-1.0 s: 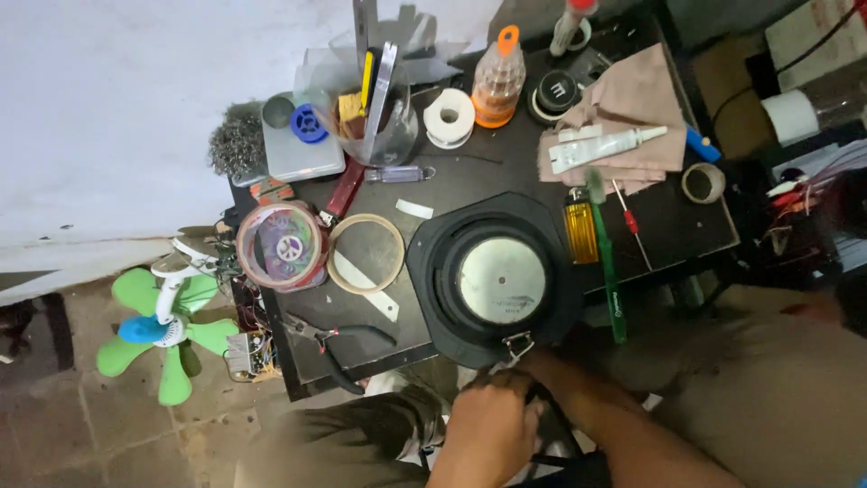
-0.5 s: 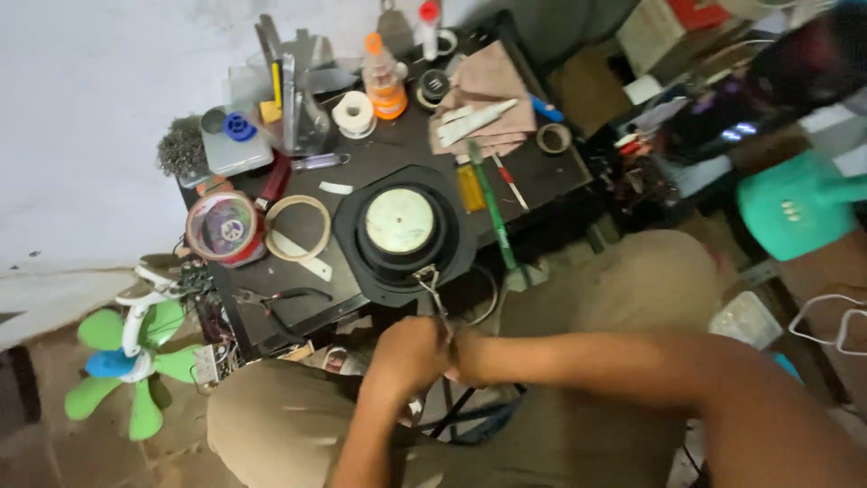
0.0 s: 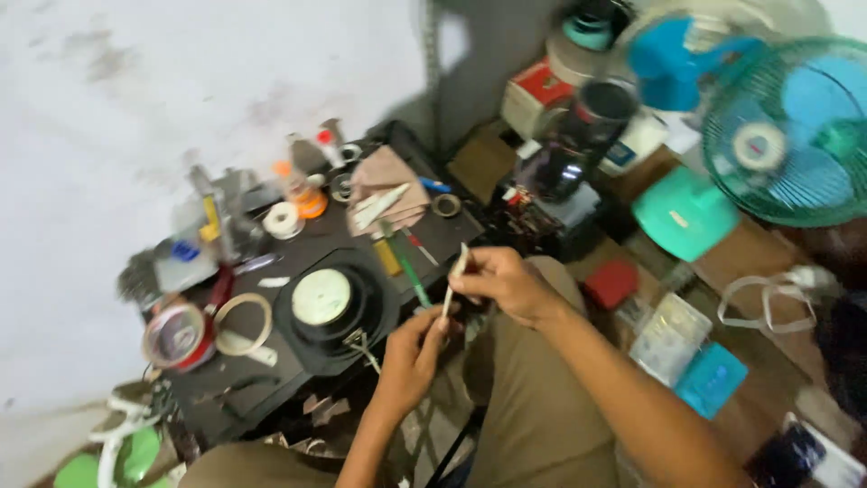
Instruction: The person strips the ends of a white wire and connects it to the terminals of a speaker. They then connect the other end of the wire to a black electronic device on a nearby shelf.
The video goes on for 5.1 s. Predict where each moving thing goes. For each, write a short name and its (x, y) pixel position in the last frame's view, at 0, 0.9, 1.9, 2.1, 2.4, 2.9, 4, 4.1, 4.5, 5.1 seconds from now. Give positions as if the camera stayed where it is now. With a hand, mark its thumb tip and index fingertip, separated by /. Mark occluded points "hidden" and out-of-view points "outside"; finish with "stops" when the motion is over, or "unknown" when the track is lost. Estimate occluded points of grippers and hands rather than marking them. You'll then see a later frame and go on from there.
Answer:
white two-core wire: (448, 297) (516, 262) (524, 271) (522, 269) (522, 269) (519, 272) (512, 269) (510, 268) (530, 260) (554, 246)
left hand: (443, 317)/(460, 307) (529, 216)/(530, 209) (522, 225)/(523, 226) (513, 210)/(516, 212) (524, 221)/(523, 217) (522, 222)/(523, 226) (514, 224)/(512, 213) (515, 223)/(515, 212) (518, 208)/(523, 201) (535, 248)/(533, 215)
right hand: (450, 284)/(452, 280) (521, 245)/(521, 235) (523, 244)/(520, 247) (519, 244)/(516, 249) (519, 245)/(517, 249) (517, 249)/(514, 249) (512, 251)/(513, 248) (510, 253)/(512, 249) (537, 245)/(535, 243) (562, 231)/(564, 230)

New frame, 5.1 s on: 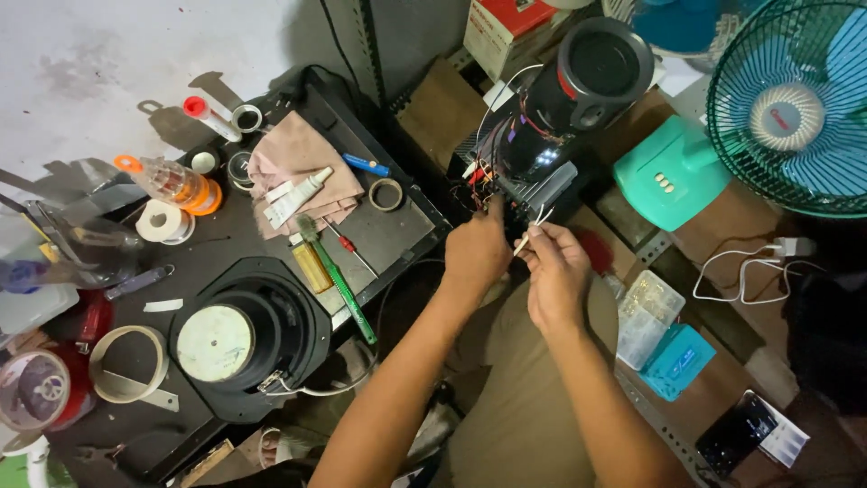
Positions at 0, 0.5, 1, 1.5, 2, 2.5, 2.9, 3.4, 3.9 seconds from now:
white two-core wire: (520, 247) (519, 248) (510, 252) (473, 250) (479, 248) (480, 245) (487, 238) (497, 218) (496, 217)
left hand: (498, 244)/(498, 201) (495, 222)/(485, 198) (481, 188)/(484, 186) (468, 172)/(466, 173) (474, 192)/(462, 188) (479, 186)/(474, 175) (477, 210)/(482, 197) (474, 220)/(489, 191) (478, 224)/(490, 190)
right hand: (531, 228)/(534, 226) (527, 230)/(529, 226) (521, 230)/(521, 228) (494, 223)/(495, 222) (493, 219)/(494, 217) stops

